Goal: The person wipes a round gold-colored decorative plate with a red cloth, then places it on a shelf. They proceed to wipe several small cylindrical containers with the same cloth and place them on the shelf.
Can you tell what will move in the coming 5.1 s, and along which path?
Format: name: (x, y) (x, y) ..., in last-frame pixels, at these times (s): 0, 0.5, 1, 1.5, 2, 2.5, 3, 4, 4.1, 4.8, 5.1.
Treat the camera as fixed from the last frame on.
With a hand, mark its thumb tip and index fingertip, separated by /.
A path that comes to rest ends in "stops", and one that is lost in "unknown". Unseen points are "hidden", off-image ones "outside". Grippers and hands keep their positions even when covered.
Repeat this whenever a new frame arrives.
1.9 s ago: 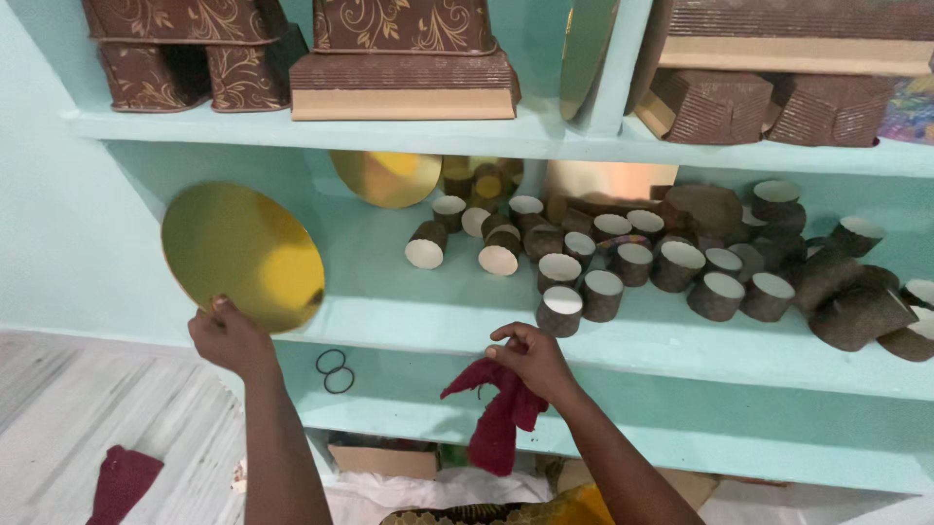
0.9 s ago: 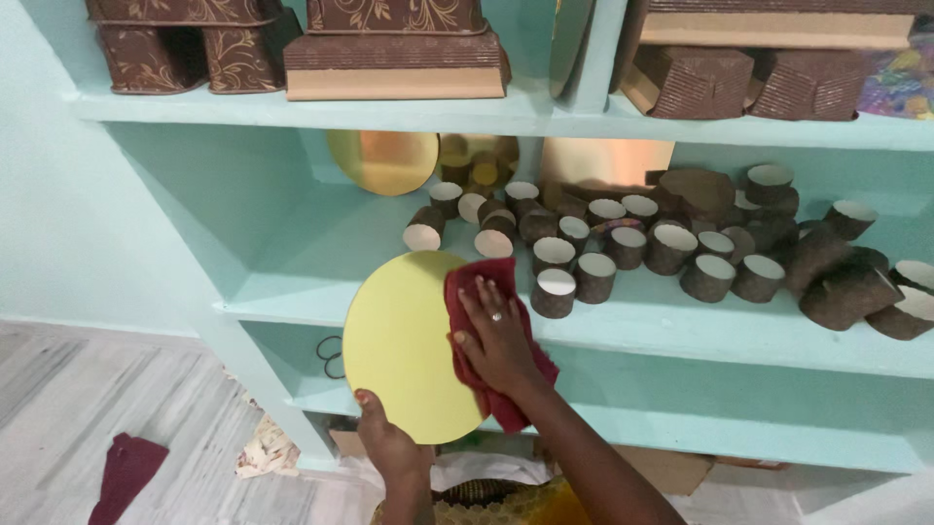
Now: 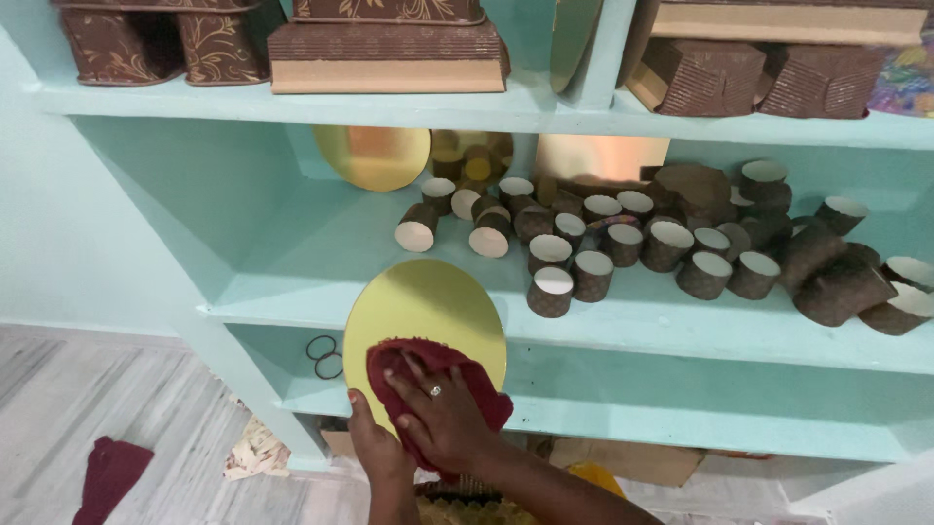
round gold plate with brown back: (425, 350) (408, 353) (437, 405) (447, 369) (411, 359) (430, 371) (421, 361) (417, 382) (403, 376) (426, 385) (439, 379)
dark red cloth: (435, 394) (483, 350) (548, 342) (448, 389) (452, 399) (498, 332) (514, 349) (469, 324) (478, 327) (520, 315) (483, 352)
left hand: (347, 393)/(378, 370) (334, 397)/(362, 380) (337, 405)/(359, 373) (374, 390)/(389, 362) (343, 396)/(355, 362) (363, 403)/(383, 368) (324, 392)/(375, 355) (347, 403)/(367, 376) (330, 411)/(351, 382) (345, 423)/(371, 384) (360, 412)/(384, 381)
right hand: (402, 416)/(394, 367) (486, 295)/(497, 277) (556, 280)/(534, 272) (394, 387)/(392, 340) (421, 408)/(431, 358) (466, 289)/(480, 259) (548, 319)/(521, 311) (407, 352)/(413, 305) (429, 344)/(438, 297) (474, 308)/(488, 267) (422, 360)/(428, 315)

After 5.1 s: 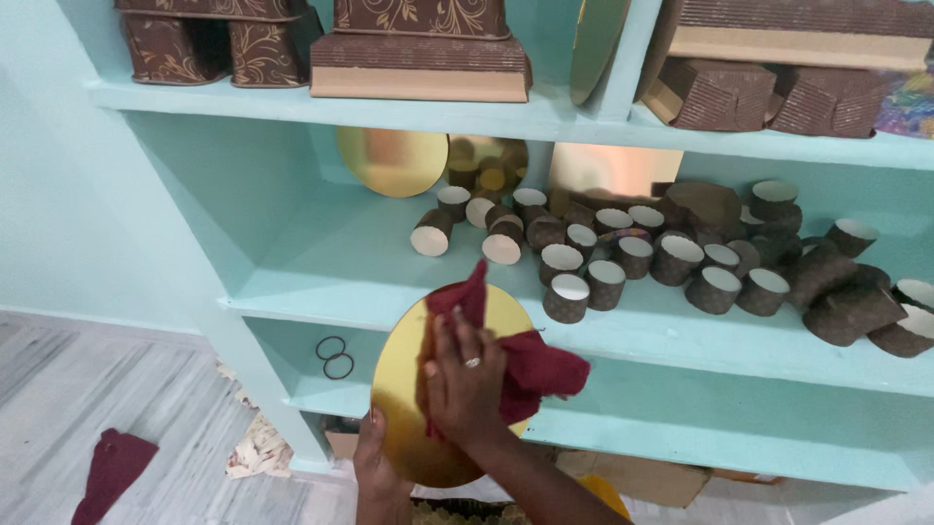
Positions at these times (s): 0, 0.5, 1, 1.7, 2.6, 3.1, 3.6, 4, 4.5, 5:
round gold plate with brown back: (450, 384) (402, 378) (457, 381) (450, 359) (404, 375) (418, 376) (421, 361) (427, 391) (462, 390) (433, 368)
dark red cloth: (496, 357) (500, 402) (497, 371) (458, 391) (427, 381) (427, 373) (427, 364) (472, 383) (463, 385) (449, 398)
left hand: (371, 412)/(396, 383) (335, 426)/(343, 390) (394, 391)/(406, 370) (376, 397)/(403, 357) (331, 411)/(354, 371) (349, 404)/(383, 376) (336, 400)/(378, 372) (342, 417)/(384, 385) (385, 413)/(412, 379) (358, 414)/(385, 382)
right hand: (437, 362)/(443, 319) (484, 417)/(477, 394) (432, 395)/(453, 339) (412, 449)/(403, 406) (388, 424)/(387, 373) unknown

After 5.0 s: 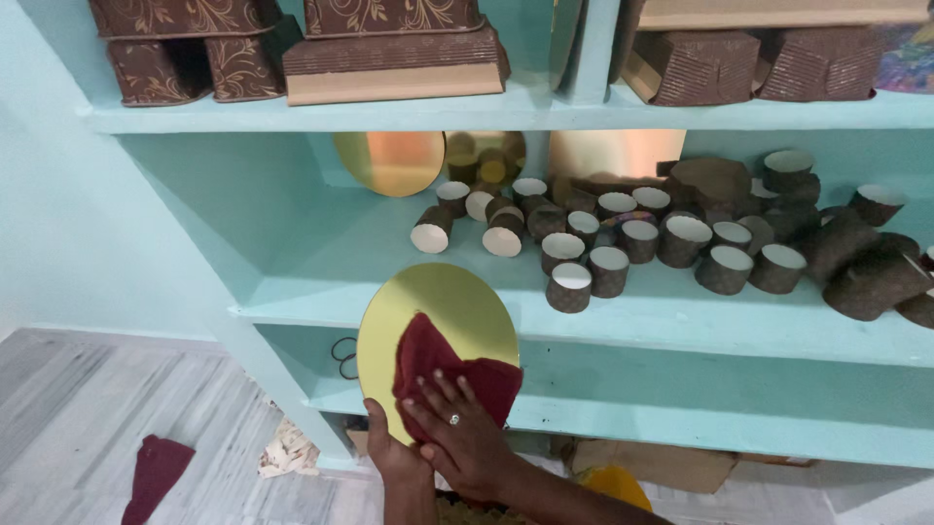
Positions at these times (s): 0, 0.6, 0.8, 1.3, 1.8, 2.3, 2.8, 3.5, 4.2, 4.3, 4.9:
round gold plate with brown back: (438, 357) (436, 362) (454, 359) (433, 367) (449, 361) (443, 375) (473, 396) (448, 370) (438, 366) (449, 362) (452, 368)
dark red cloth: (452, 385) (468, 374) (455, 379) (510, 360) (452, 396) (538, 395) (565, 391) (480, 380) (475, 381) (451, 401) (524, 362)
left hand: (366, 404)/(392, 372) (374, 414)/(391, 379) (385, 405)/(413, 372) (366, 415)/(389, 377) (365, 412)/(401, 377) (342, 412)/(377, 367) (378, 394)/(407, 373) (381, 405)/(399, 377) (391, 416)/(394, 376) (385, 407)/(400, 377) (384, 411)/(406, 375)
right hand: (422, 445)/(412, 397) (440, 428)/(439, 377) (417, 420)/(404, 374) (466, 355)/(479, 309) (423, 459)/(406, 414) (529, 341)/(545, 303) (591, 343)/(571, 360) (442, 416)/(436, 370) (445, 429)/(467, 364) (419, 472)/(429, 395) (500, 301)/(515, 271)

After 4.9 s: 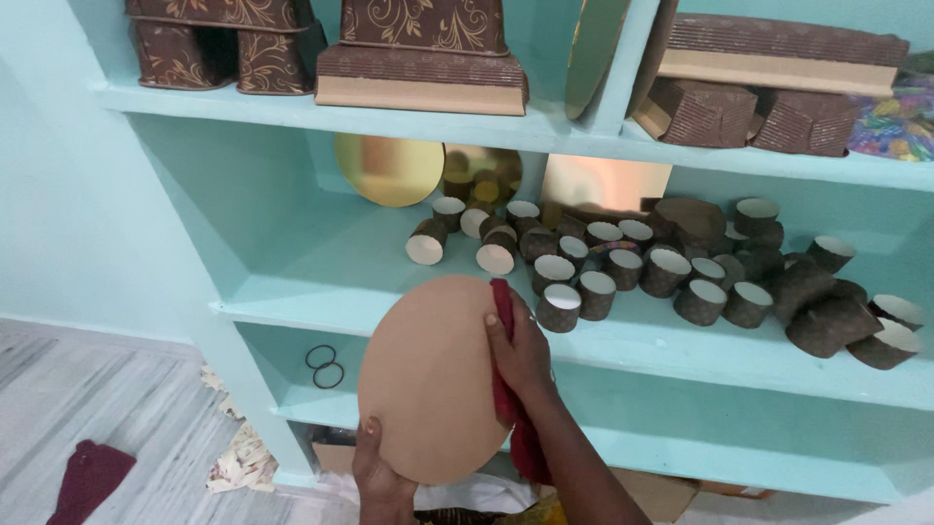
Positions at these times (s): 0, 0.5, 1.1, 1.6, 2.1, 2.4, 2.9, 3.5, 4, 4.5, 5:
round gold plate with brown back: (438, 379) (428, 357) (400, 400) (468, 383) (482, 400) (455, 387) (467, 400) (447, 394) (430, 379) (436, 390) (472, 394)
dark red cloth: (509, 376) (500, 433) (562, 396) (484, 424) (529, 389) (484, 425) (496, 413) (516, 379) (467, 439) (546, 387) (435, 413)
left hand: (368, 420)/(390, 384) (331, 401)/(348, 383) (313, 425)/(338, 388) (382, 395)/(417, 376) (394, 392)/(429, 374) (372, 395)/(407, 382) (378, 400)/(412, 381) (372, 405)/(404, 385) (349, 407)/(382, 384) (356, 405)/(382, 384) (396, 399)/(420, 381)
right hand: (490, 315)/(505, 286) (512, 368)/(507, 352) (537, 346)/(539, 334) (408, 443)/(410, 386) (443, 357)/(462, 309) (425, 454)/(417, 404) (406, 413)/(410, 359) (466, 341)/(478, 302) (417, 468)/(414, 422) (581, 311)/(565, 306) (427, 383)/(433, 337)

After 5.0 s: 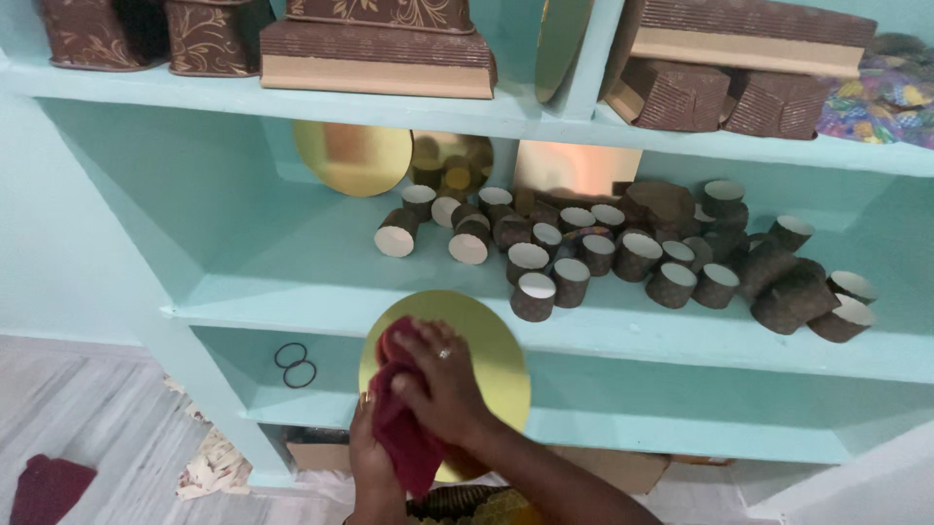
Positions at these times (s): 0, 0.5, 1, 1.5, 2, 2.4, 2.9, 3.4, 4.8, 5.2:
round gold plate with brown back: (445, 385) (421, 386) (381, 378) (420, 381) (432, 387) (391, 381) (416, 375) (394, 367) (338, 355) (414, 365)
dark red cloth: (407, 408) (461, 341) (419, 412) (374, 381) (432, 322) (428, 378) (390, 399) (475, 350) (498, 357) (395, 387)
left hand: (366, 396)/(391, 375) (340, 397)/(366, 376) (295, 403)/(327, 379) (328, 403)/(358, 378) (345, 398)/(385, 383) (300, 408)/(342, 382) (327, 400)/(361, 375) (296, 418)/(322, 388) (308, 408)/(307, 391) (339, 409)/(381, 399)
right hand: (396, 379)/(401, 330) (448, 331)/(464, 291) (403, 420)/(410, 367) (353, 401)/(355, 345) (416, 322)/(424, 278) (414, 388)/(413, 343) (372, 427)/(363, 374) (482, 330)/(485, 313) (497, 351)/(497, 336) (382, 439)/(383, 379)

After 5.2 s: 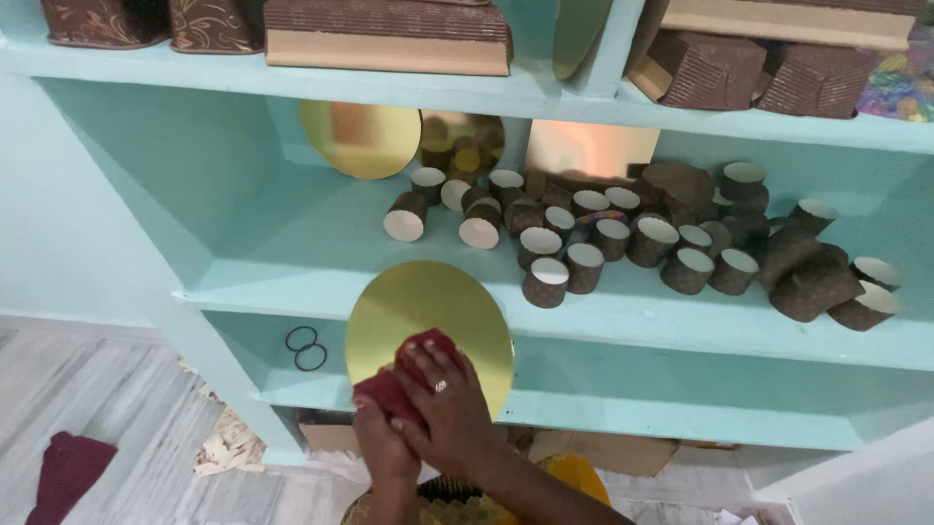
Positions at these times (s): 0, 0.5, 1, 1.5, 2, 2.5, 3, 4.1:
round gold plate with brown back: (429, 353) (453, 370) (446, 382) (409, 372) (410, 372) (455, 375) (407, 376) (464, 366)
dark red cloth: (412, 375) (438, 304) (470, 301) (452, 351) (431, 403) (433, 340) (498, 349) (421, 354)
left hand: (354, 395)/(396, 386) (368, 388)/(409, 387) (348, 391)/(389, 381) (311, 391)/(355, 366) (318, 395)/(350, 375) (358, 389)/(400, 374) (302, 409)/(336, 385) (370, 396)/(397, 367)
right hand: (398, 426)/(399, 367) (411, 345)/(407, 301) (441, 327)/(447, 286) (431, 392)/(427, 351) (404, 452)/(393, 411) (399, 386)/(396, 343) (491, 336)/(495, 318) (403, 407)/(391, 365)

